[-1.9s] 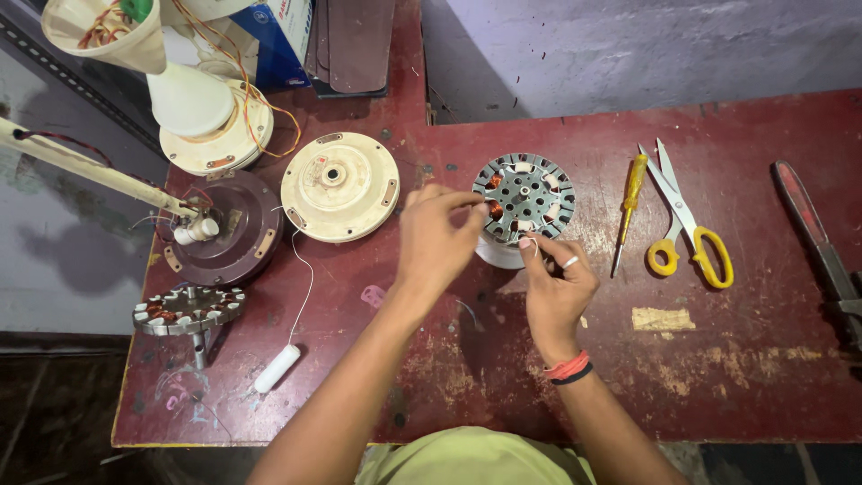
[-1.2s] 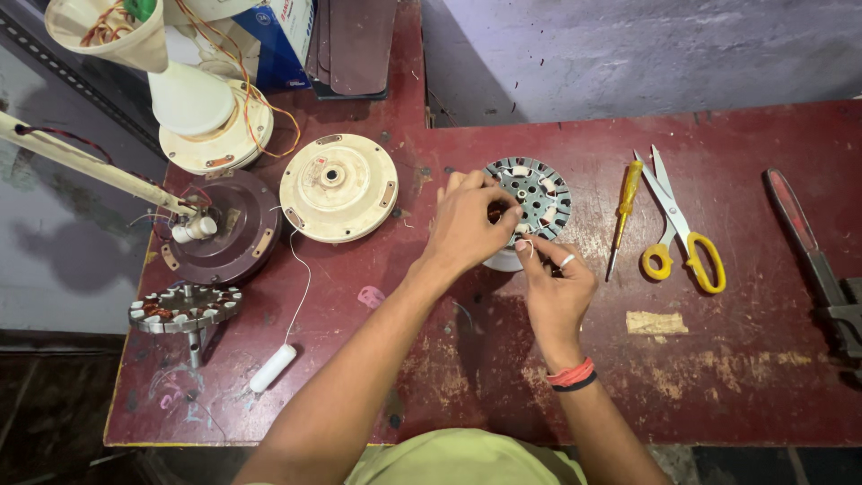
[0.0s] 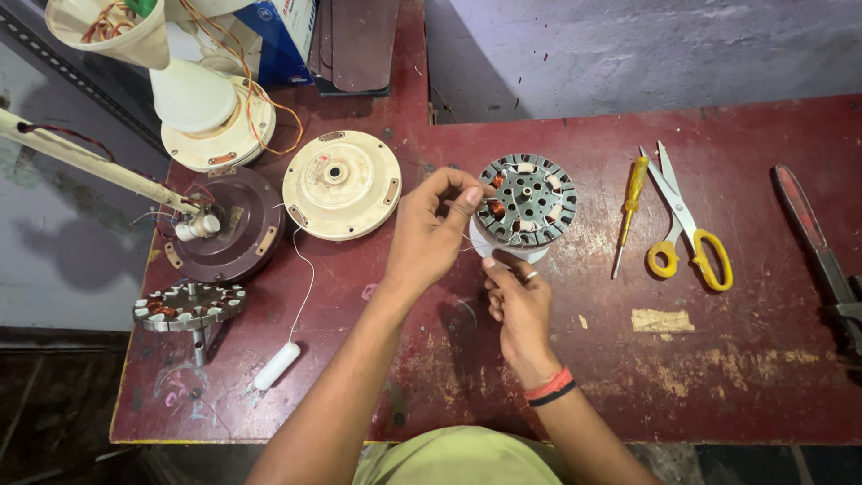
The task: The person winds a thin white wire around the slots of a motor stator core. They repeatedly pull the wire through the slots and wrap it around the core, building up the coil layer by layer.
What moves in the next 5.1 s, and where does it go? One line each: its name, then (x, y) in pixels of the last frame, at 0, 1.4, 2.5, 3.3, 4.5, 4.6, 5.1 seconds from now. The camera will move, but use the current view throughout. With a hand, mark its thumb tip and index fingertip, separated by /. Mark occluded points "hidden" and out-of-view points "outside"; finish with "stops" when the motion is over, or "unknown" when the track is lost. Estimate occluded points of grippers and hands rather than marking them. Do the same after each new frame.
thin white wire: (482, 240) (505, 288) (507, 268) (486, 306) (517, 318) (522, 327) (487, 312)
left hand: (479, 190)/(482, 194) (459, 198)/(466, 201) (495, 262)/(498, 272) (493, 290)/(500, 276) (487, 339)/(506, 336) (489, 348)/(506, 342) (514, 238)/(503, 234)
right hand: (490, 263)/(492, 258) (493, 342)/(501, 333) (506, 309)/(535, 258) (443, 441)/(431, 400) (547, 253)/(552, 222) (561, 261)/(569, 284) (513, 269)/(499, 274)

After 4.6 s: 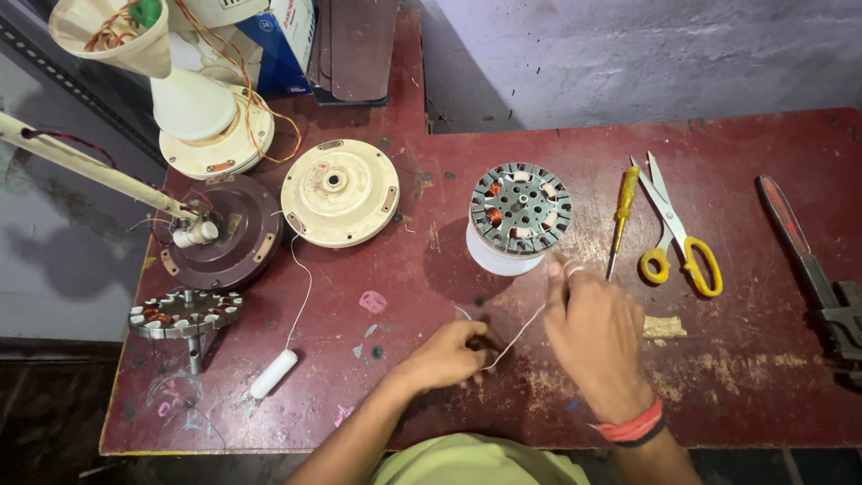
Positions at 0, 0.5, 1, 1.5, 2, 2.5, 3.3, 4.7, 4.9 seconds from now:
thin white wire: (519, 334) (483, 319) (510, 272) (481, 298) (451, 325) (460, 346) hidden (496, 211) (481, 272)
left hand: (485, 355)/(502, 349) (510, 246)/(498, 242) (510, 245)/(495, 234) (512, 244)/(493, 237) (507, 245)/(488, 239) (496, 205)/(473, 191) (505, 220)/(472, 196) (493, 174)/(444, 134) (473, 148)/(453, 113)
right hand: (556, 267)/(564, 291) (509, 276)/(496, 281) (506, 276)/(505, 293) (507, 281)/(506, 295) (507, 274)/(500, 287) (499, 231)/(491, 233) (515, 253)/(512, 278) (504, 221)/(497, 244) (495, 217)/(483, 237)

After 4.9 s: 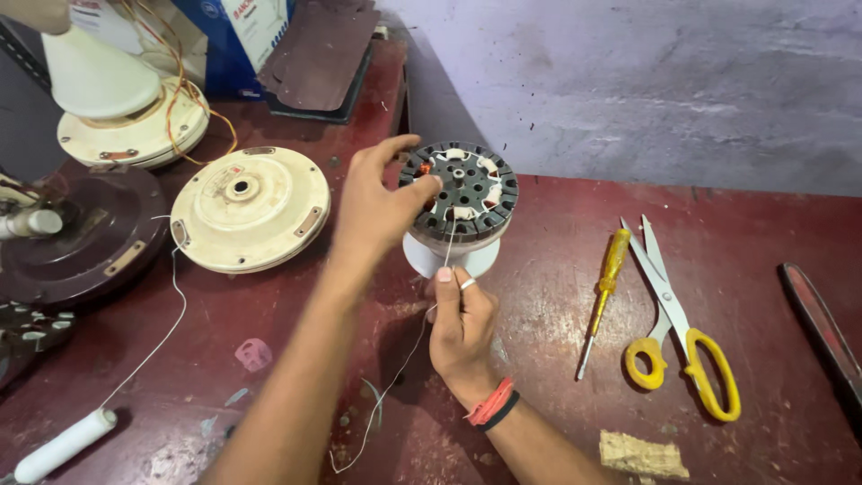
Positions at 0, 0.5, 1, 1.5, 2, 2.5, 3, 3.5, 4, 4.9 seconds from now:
thin white wire: (420, 337) (411, 332) (496, 280) (559, 337) (516, 227) (501, 209) (513, 251) (508, 262) (499, 266) (523, 235)
left hand: (433, 183)/(415, 140) (431, 251)/(461, 223) (458, 301)/(474, 289) outside/(510, 429) (458, 261)/(445, 243) (475, 202)/(479, 195) (433, 185)/(453, 162) (463, 196)/(468, 203) (436, 212)/(462, 197) (442, 214)/(463, 205)
right hand: (447, 269)/(431, 293) (459, 272)/(451, 245) (540, 282)/(546, 325) (582, 238)/(581, 220) (534, 194)/(538, 174) (524, 194)/(516, 185) (533, 211)/(527, 220) (511, 221)/(511, 218) (517, 246)/(510, 244) (510, 253)/(508, 250)

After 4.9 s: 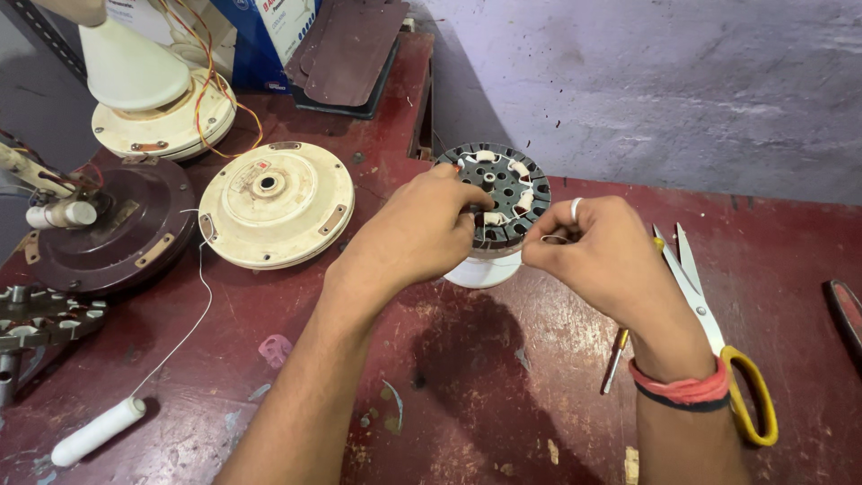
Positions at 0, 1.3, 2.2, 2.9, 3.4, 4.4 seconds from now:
thin white wire: (550, 240) (518, 260) (529, 257) (509, 234) (485, 242) (508, 258)
left hand: (466, 215)/(488, 207) (465, 224)/(488, 208) (466, 215)/(490, 200) (493, 199)/(490, 188) (430, 116)/(431, 121) (482, 254)/(535, 213)
right hand: (535, 257)/(533, 255) (542, 232)/(529, 235) (534, 219)/(539, 219) (509, 243)/(509, 218) (505, 256)/(480, 244) (514, 262)/(509, 264)

